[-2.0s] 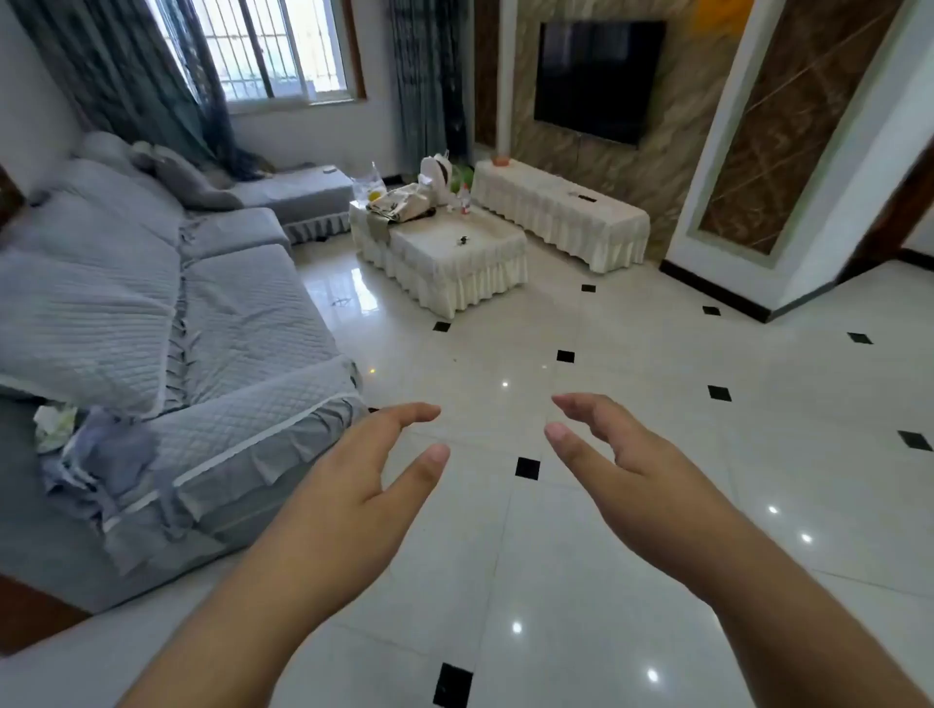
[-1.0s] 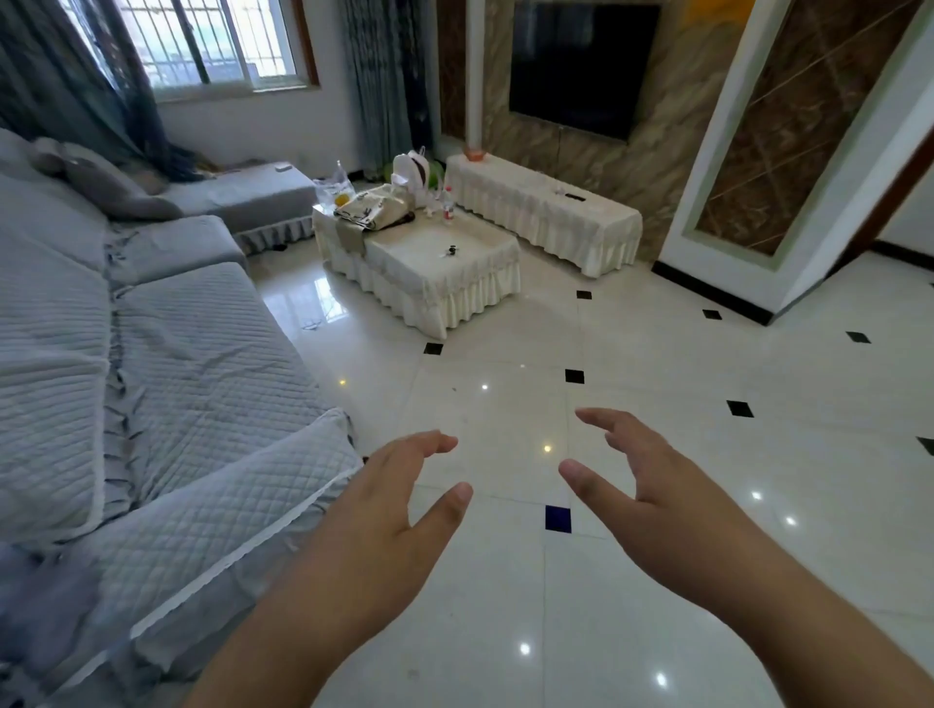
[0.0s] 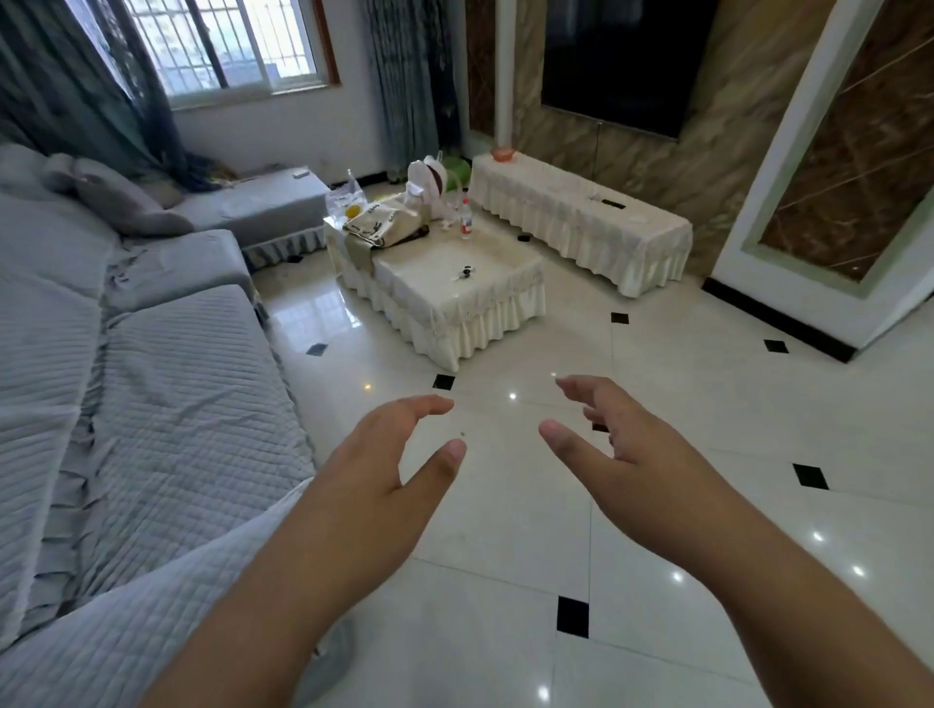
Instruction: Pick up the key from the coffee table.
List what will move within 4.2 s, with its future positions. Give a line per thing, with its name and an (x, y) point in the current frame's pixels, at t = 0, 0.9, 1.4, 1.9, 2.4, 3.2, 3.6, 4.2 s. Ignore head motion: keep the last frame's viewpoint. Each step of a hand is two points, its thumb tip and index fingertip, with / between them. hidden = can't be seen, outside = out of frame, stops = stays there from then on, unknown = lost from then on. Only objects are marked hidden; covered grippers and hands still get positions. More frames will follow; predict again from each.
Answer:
left hand: (460, 447)/(455, 393) (414, 231)/(420, 217) (468, 174)/(470, 166) (493, 146)/(493, 139) (476, 126)/(477, 121) (480, 108)/(476, 110) (480, 106)/(474, 107) (459, 124)/(453, 124)
right hand: (551, 425)/(555, 373) (467, 233)/(486, 224) (513, 178)/(523, 175) (552, 141)/(555, 141) (524, 125)/(529, 125) (511, 110)/(509, 112) (502, 104)/(496, 111) (480, 121)/(477, 126)

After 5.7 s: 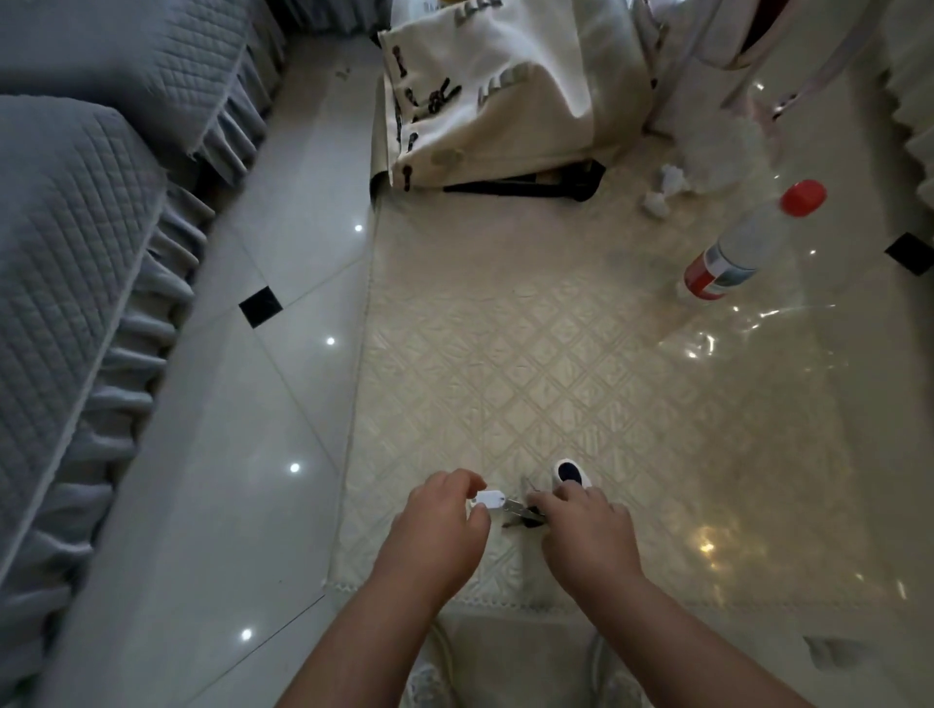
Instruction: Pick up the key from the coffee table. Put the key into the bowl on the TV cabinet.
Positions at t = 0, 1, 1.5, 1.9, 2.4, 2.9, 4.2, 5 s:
key with white tag: (496, 501) (518, 519) (484, 497) (480, 439) hidden hidden hidden hidden
black-headed keys on ring: (528, 515) (560, 511) (569, 490) (706, 455) hidden hidden hidden hidden
left hand: (483, 498)/(486, 480) (505, 505)/(501, 506) (484, 488)/(480, 492) (499, 479)/(492, 492) unknown
right hand: (556, 526)/(529, 491) (574, 520)/(579, 514) (579, 499)/(584, 493) (757, 475)/(789, 463) unknown

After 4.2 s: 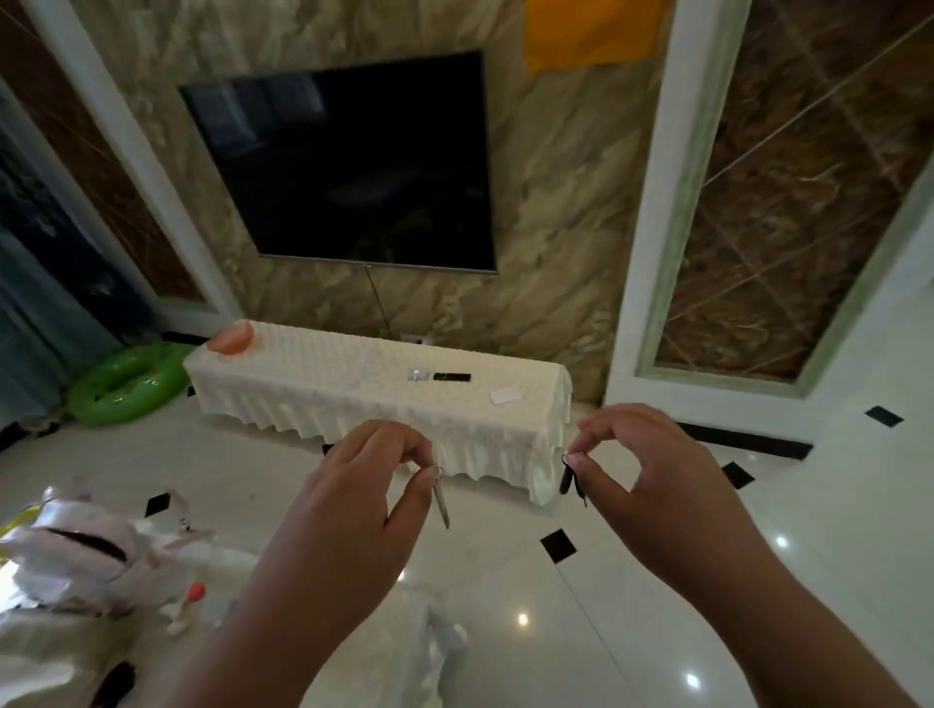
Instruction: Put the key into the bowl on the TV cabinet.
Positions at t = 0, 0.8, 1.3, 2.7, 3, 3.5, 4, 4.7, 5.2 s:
key with white tag: (441, 499) (472, 362) (391, 284) (223, 266) (165, 282) (95, 281) (58, 254) (17, 254) (9, 250)
black-headed keys on ring: (571, 479) (550, 344) (445, 267) (253, 268) (192, 277) (133, 276) (90, 261) (60, 252) (65, 250)
left hand: (429, 476)/(430, 472) (467, 344)/(468, 340) (387, 271)/(388, 267) (219, 272)/(217, 263) (160, 286)/(158, 279) (90, 283)/(88, 278) (56, 261)/(53, 256) (13, 256)/(11, 253) (8, 252)/(8, 252)
right hand: (571, 464)/(580, 465) (551, 337)/(554, 336) (451, 266)/(451, 264) (246, 260)/(249, 257) (188, 268)/(190, 267) (127, 267)/(130, 265) (88, 254)/(87, 251) (52, 245)/(53, 242) (63, 246)/(60, 242)

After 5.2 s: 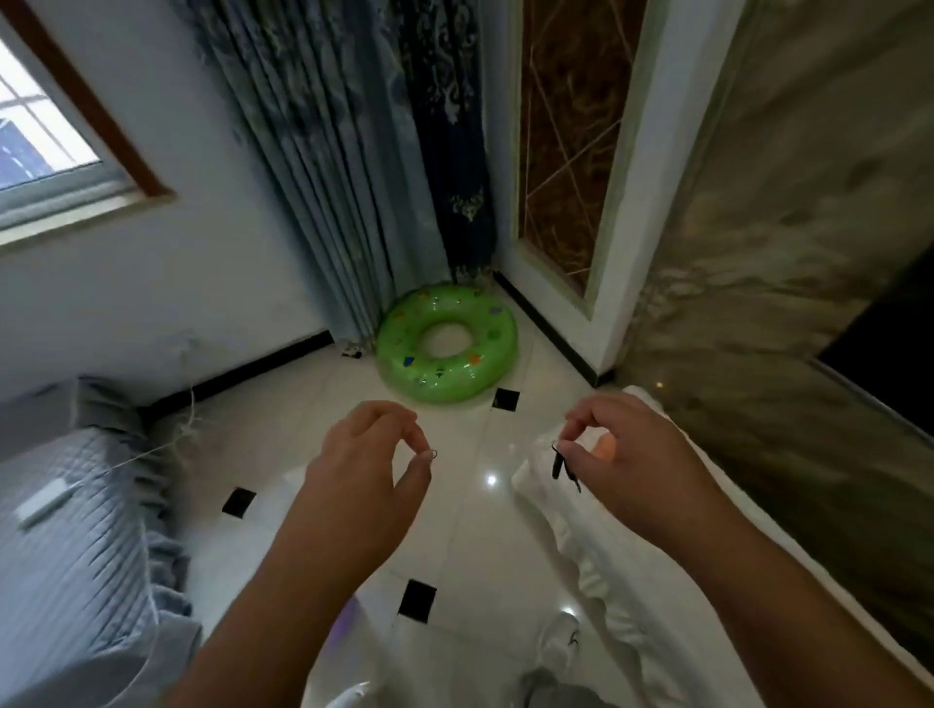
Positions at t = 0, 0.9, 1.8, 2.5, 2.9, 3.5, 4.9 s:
key with white tag: (433, 457) (567, 364) (610, 431) hidden hidden (615, 500) (615, 500)
black-headed keys on ring: (563, 466) (677, 331) (675, 423) (645, 488) (629, 503) (630, 472) (630, 472)
left hand: (428, 460)/(426, 458) (604, 285)/(602, 281) (642, 352)/(644, 350) (641, 420)/(640, 417) (629, 435)/(628, 430) (619, 446)/(619, 445) (802, 298)/(828, 286)
right hand: (562, 449)/(566, 446) (693, 295)/(699, 294) (687, 402)/(690, 399) (659, 474)/(656, 475) (643, 492)/(640, 492) (652, 484)/(657, 479) (854, 333)/(917, 337)

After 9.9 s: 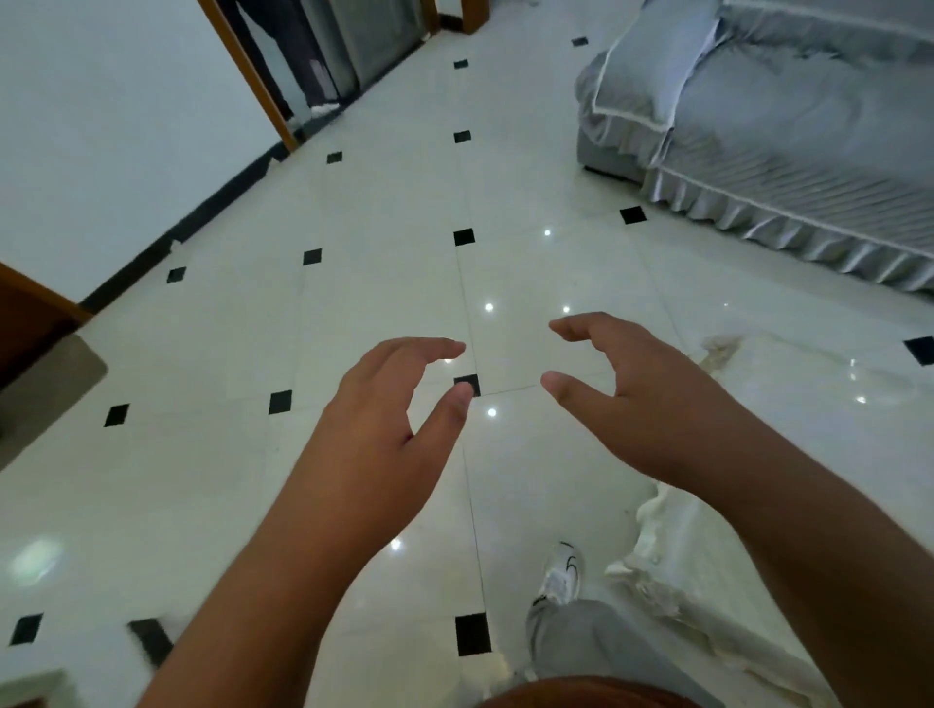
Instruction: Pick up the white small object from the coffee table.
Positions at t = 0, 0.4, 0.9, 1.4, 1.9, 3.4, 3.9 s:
left hand: (465, 390)/(466, 341) (545, 212)/(554, 179) (624, 69)/(645, 55) (744, 35)/(778, 23) outside outside outside
right hand: (549, 373)/(553, 316) (619, 224)/(632, 186) (697, 105)/(733, 85) (799, 93)/(850, 87) outside outside (874, 415)/(886, 432)

